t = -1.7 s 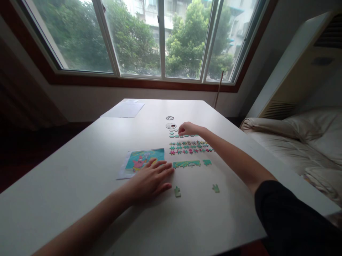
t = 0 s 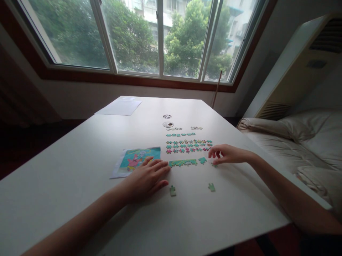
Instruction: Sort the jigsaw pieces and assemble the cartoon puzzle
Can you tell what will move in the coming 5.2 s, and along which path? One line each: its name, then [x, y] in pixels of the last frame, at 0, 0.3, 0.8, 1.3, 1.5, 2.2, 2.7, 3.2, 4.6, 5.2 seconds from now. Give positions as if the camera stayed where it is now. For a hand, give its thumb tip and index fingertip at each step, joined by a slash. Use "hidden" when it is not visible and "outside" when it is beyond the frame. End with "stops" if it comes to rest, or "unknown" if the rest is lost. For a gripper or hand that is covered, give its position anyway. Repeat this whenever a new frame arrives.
teal corner jigsaw piece: [215, 164] [214, 163] hidden hidden hidden [203, 160] [203, 160] [204, 161] [205, 158] [205, 158]
left hand: [167, 182]/[172, 171] [167, 181]/[172, 170] [168, 182]/[172, 171] [170, 179]/[172, 171] [174, 176]/[175, 170] [200, 175]/[202, 164] [201, 177]/[202, 165] [169, 172]/[172, 165] [170, 200]/[175, 197] [171, 209]/[178, 202]
right hand: [214, 164]/[211, 160] [215, 168]/[218, 164] [202, 160]/[203, 160] [198, 158]/[198, 158] [198, 158]/[197, 159] [204, 163]/[205, 159] [204, 163]/[205, 159] [207, 163]/[207, 159] [214, 187]/[211, 180] [215, 190]/[212, 182]

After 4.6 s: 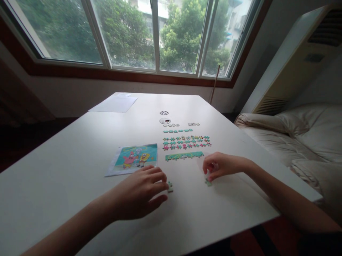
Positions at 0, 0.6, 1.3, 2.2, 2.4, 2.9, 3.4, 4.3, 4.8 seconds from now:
teal edge jigsaw piece: [181, 131] [181, 131] [181, 131] [181, 131] [181, 131] [181, 131] [181, 131] [199, 144] [209, 162]
left hand: [166, 197]/[171, 193] [167, 205]/[173, 198] [161, 174]/[165, 165] [169, 201]/[172, 198] [168, 200]/[173, 195] [172, 194]/[174, 189] [167, 193]/[171, 190] [210, 203]/[215, 193] [214, 209]/[218, 192]
right hand: [210, 182]/[207, 176] [211, 184]/[208, 177] [206, 160]/[201, 152] [206, 161]/[202, 154] [207, 161]/[202, 155] [205, 148]/[203, 147] [185, 132]/[183, 130] [199, 142]/[198, 142] [212, 162]/[210, 159]

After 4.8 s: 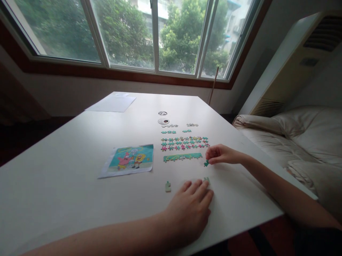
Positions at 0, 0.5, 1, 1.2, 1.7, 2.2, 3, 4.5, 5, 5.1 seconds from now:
teal edge jigsaw piece: [206, 164] [206, 175] stops
teal edge jigsaw piece: [189, 131] [189, 131] [189, 131] [189, 131] [189, 131] [189, 131] [190, 130] [208, 166] stops
left hand: [211, 212]/[214, 194] [212, 213]/[215, 195] [212, 212]/[215, 194] [211, 212]/[214, 194] [212, 212]/[214, 194] [211, 212]/[212, 185] stops
right hand: [209, 163]/[207, 161] [206, 172]/[204, 172] [206, 167]/[206, 168] [206, 172]/[204, 169] [206, 173]/[207, 171] [196, 131]/[196, 131] [190, 134]/[189, 130] [211, 165]/[206, 162] [213, 170]/[209, 164] [213, 171]/[210, 165]

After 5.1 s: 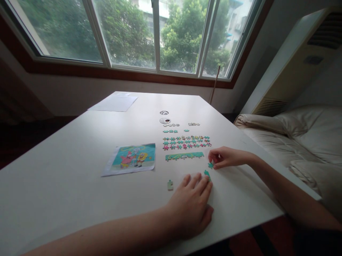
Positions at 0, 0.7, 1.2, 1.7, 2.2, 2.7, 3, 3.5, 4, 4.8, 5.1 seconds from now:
teal edge jigsaw piece: [211, 165] [206, 168] stops
teal edge jigsaw piece: [186, 131] [186, 131] [186, 131] [186, 131] [186, 131] [186, 131] [186, 131] [189, 131] [204, 161] stops
right hand: [215, 170]/[212, 164] [208, 169]/[208, 166] [207, 169]/[207, 168] [206, 169]/[204, 168] [206, 169]/[204, 167] [193, 135]/[193, 134] [187, 133]/[187, 131] [190, 134]/[191, 132] [207, 160]/[202, 157] [207, 161]/[205, 159] [206, 167]/[204, 161]

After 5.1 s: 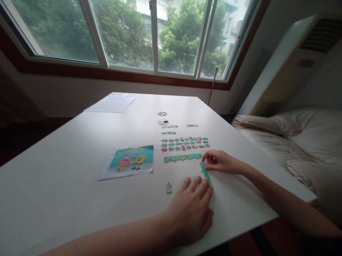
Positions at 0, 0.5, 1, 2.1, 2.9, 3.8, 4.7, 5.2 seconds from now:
left hand: [214, 213]/[215, 189] [215, 213]/[216, 190] [217, 207]/[215, 184] [217, 205]/[214, 181] [179, 191]/[185, 177] unknown
right hand: [205, 169]/[204, 163] [206, 169]/[204, 164] [206, 165]/[205, 160] [206, 162]/[202, 160] [210, 168]/[204, 160] [214, 183]/[199, 157] [217, 187]/[201, 160] [219, 187]/[201, 158]

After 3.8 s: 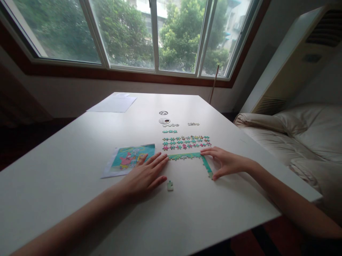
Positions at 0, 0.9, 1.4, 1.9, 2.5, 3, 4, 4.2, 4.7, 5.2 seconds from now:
teal edge jigsaw piece: [175, 132] [175, 132] [175, 132] [175, 132] [175, 132] [175, 132] [175, 132] [175, 132] [175, 132] [178, 156]
right hand: [215, 181]/[200, 155] [218, 185]/[202, 159] [220, 185]/[202, 156] [216, 177]/[202, 155] [214, 176]/[202, 156] [214, 174]/[202, 156] [203, 155]/[197, 149] [191, 137]/[188, 139] [175, 134]/[175, 132] [179, 157]/[179, 155]

